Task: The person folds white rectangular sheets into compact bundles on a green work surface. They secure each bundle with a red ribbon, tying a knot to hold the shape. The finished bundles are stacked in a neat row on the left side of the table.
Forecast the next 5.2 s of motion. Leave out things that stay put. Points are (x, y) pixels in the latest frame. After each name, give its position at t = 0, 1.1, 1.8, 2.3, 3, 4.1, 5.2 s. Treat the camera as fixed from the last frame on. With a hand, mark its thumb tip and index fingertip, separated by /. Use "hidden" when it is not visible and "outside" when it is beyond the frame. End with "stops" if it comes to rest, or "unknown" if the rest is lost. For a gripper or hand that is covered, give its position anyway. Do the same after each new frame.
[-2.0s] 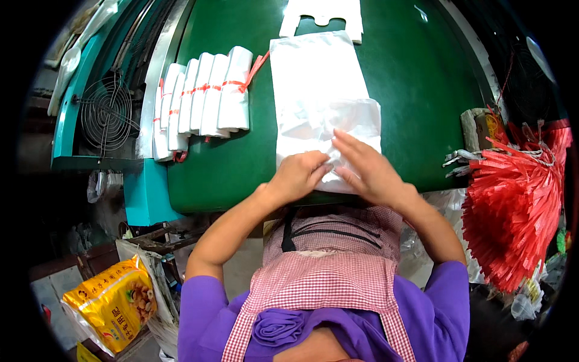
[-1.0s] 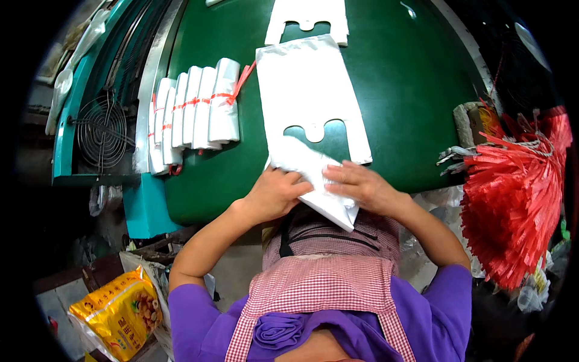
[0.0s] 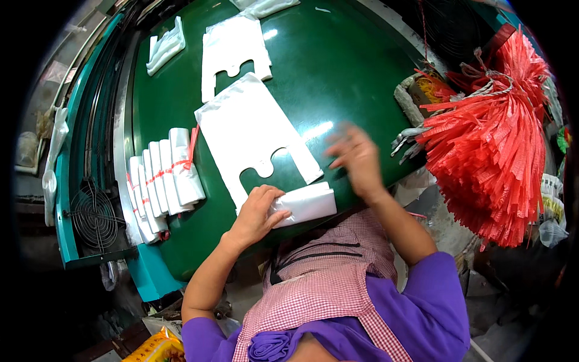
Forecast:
stack of white plastic bags: (297, 205) (275, 222) (274, 223) (265, 236) (185, 140) stops
stack of white plastic bags: (251, 134) (251, 134) (251, 134) (251, 134) (254, 144) (251, 175) (268, 200)
red ribbon: hidden (274, 198) (285, 236) (247, 217) (192, 140) stops
left hand: (285, 213)/(282, 194) (279, 218)/(281, 202) (284, 233)/(284, 229) (223, 200)/(224, 196) (220, 168)/(214, 157) (263, 226)/(266, 214) (261, 232)/(266, 223)
right hand: (346, 138)/(345, 127) (278, 209)/(274, 215) (282, 218)/(275, 213) (293, 237)/(259, 219) (284, 188)/(274, 173) (279, 211)/(277, 205) (291, 188)/(281, 175)

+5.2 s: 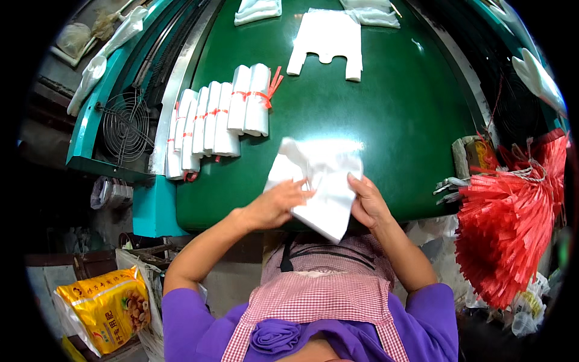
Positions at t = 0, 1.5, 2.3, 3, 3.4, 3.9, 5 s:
stack of white plastic bags: (317, 186) (311, 211) (298, 209) (307, 197) (310, 191) (307, 195) (269, 78)
red ribbon: hidden hidden (380, 186) (303, 161) (297, 167) (320, 204) (268, 72)
left hand: (294, 212)/(303, 206) (305, 210)/(303, 200) (289, 210)/(301, 195) (318, 195)/(323, 178) (312, 177)/(313, 180) (317, 205)/(313, 202) (224, 129)/(186, 123)
right hand: (344, 184)/(336, 168) (465, 157)/(457, 147) (327, 202)/(319, 199) (327, 186)/(323, 199) (318, 208)/(319, 201) (322, 193)/(319, 192) (313, 75)/(316, 59)

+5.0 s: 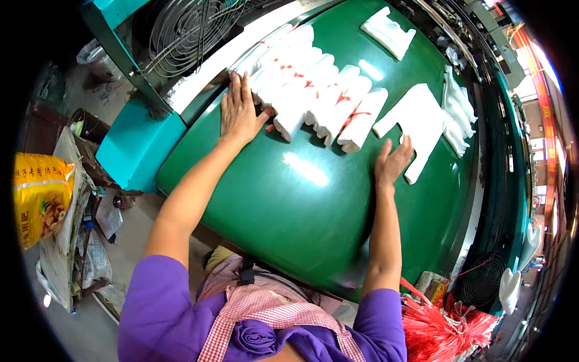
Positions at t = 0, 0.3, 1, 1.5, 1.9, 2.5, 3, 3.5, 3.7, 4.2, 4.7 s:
stack of white plastic bags: (416, 122) (408, 136) (355, 217) (356, 209) (349, 217) (349, 211) (329, 241) (330, 236) (326, 253) (329, 256) (297, 258)
left hand: (270, 110)/(243, 72) (270, 107)/(242, 69) (275, 259)/(304, 252) (346, 241)/(342, 235) (310, 264)/(327, 261) (327, 245)/(337, 237) (307, 259)/(321, 257) (321, 252)/(325, 246) (313, 271)/(322, 262) (326, 257)/(339, 242) (297, 258)/(301, 245)
right hand: (384, 140)/(398, 131) (388, 158)/(394, 159) (350, 239)/(369, 214) (352, 282)/(350, 273) (336, 258)/(339, 245) (330, 259)/(348, 241) (353, 260)/(360, 240) (352, 271)/(347, 256) (324, 286)/(342, 263) (377, 266)/(380, 263) (336, 239)/(328, 240)

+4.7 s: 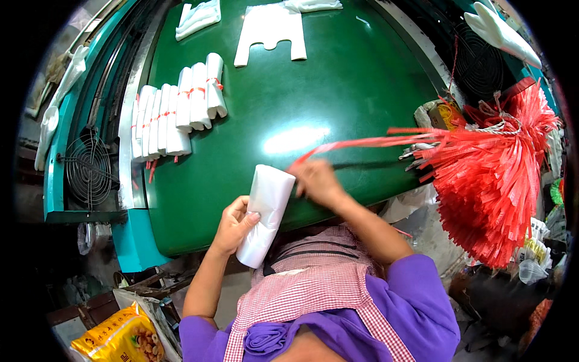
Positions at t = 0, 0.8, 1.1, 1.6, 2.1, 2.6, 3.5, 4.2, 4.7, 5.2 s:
stack of white plastic bags: (266, 215) (252, 173) (256, 178) (263, 166) (287, 191) (285, 197) (285, 183) (271, 173) (220, 80) (219, 78)
stack of white plastic bags: (271, 26) (271, 26) (271, 26) (271, 26) (271, 26) (271, 26) (271, 26) (271, 26) (271, 26) (285, 67)
red ribbon: (335, 146) (285, 169) (291, 164) (282, 182) (269, 179) (260, 180) (274, 195) (255, 162) (219, 71) (218, 67)
red ribbon: (380, 141) (335, 62) (336, 57) stops
left hand: (260, 215)/(262, 204) (250, 171)/(249, 159) (250, 179)/(249, 164) (259, 167)/(258, 154) (279, 193)/(280, 179) (272, 183)/(271, 184) (285, 211)/(281, 206) (239, 156)/(241, 162) (239, 115)/(237, 99) (237, 112)/(229, 92)
right hand: (293, 172)/(290, 179) (406, 83)/(402, 75) (313, 154)/(310, 129) (298, 203)/(300, 202) (292, 192)/(281, 193) (279, 201)/(286, 208) (287, 176)/(277, 174) (296, 184)/(282, 154) (257, 73)/(254, 54) (299, 104)/(304, 99)

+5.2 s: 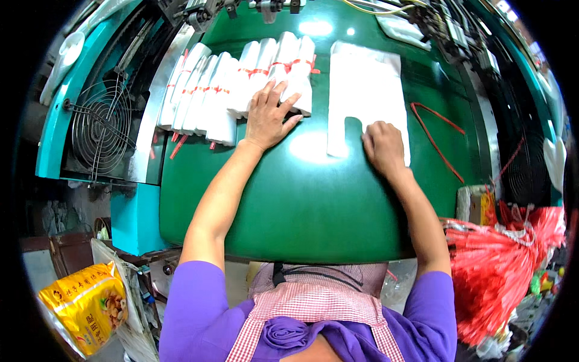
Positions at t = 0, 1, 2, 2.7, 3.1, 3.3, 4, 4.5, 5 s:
stack of white plastic bags: (301, 77) (314, 78) stops
stack of white plastic bags: (366, 92) (366, 192) (373, 180) (369, 178) (366, 180) (372, 179) (349, 225) (345, 239) (345, 234)
red ribbon: (304, 63) (321, 66) stops
left hand: (298, 117)/(300, 94) (299, 236)/(310, 238) (337, 218)/(354, 209) (356, 203)/(361, 193) (345, 204)/(354, 198) (337, 203)/(351, 193) (340, 231)/(350, 225) (329, 253)/(341, 241) (333, 207)/(329, 201)
right hand: (364, 137)/(371, 134) (379, 260)/(373, 238) (358, 216)/(361, 213) (353, 218)/(367, 189) (353, 255)/(357, 237) (399, 219)/(378, 207) (367, 238)/(355, 228) (345, 263)/(353, 241) (359, 214)/(362, 214)

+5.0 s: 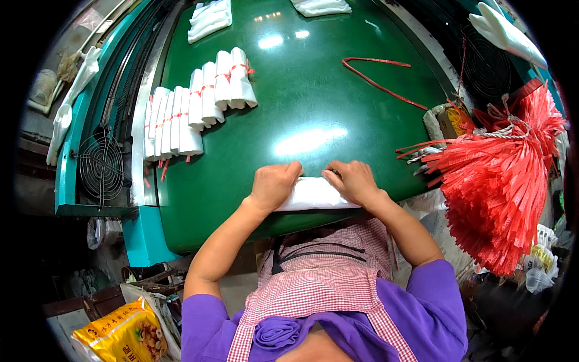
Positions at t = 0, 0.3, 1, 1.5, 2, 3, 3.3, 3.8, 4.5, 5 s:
stack of white plastic bags: (313, 194) (316, 195) (295, 208) (298, 220) (296, 194) (272, 188) (266, 193) (269, 194) (293, 199) (298, 198)
red ribbon: hidden hidden (438, 145) (364, 160) (292, 141) (274, 175) (286, 186) (288, 199) (294, 170) (280, 175)
red ribbon: hidden hidden (445, 139) (379, 162) (341, 139) (314, 124) (337, 124) (380, 100) stops
left hand: (299, 176)/(293, 172) (318, 202)/(318, 178) (292, 201)/(294, 194) (290, 220)/(302, 207) (296, 192)/(298, 177) (259, 188)/(273, 174) (254, 195)/(269, 180) (259, 194)/(269, 179) (294, 196)/(301, 180) (288, 189)/(287, 172)
right hand: (324, 173)/(329, 173) (349, 170)/(350, 162) (452, 129)/(445, 123) (300, 236)/(296, 229) (316, 231)/(320, 227) (320, 153)/(313, 137) (337, 147)/(333, 144) (361, 137)/(360, 118) (302, 200)/(298, 206) (299, 195)/(291, 191)

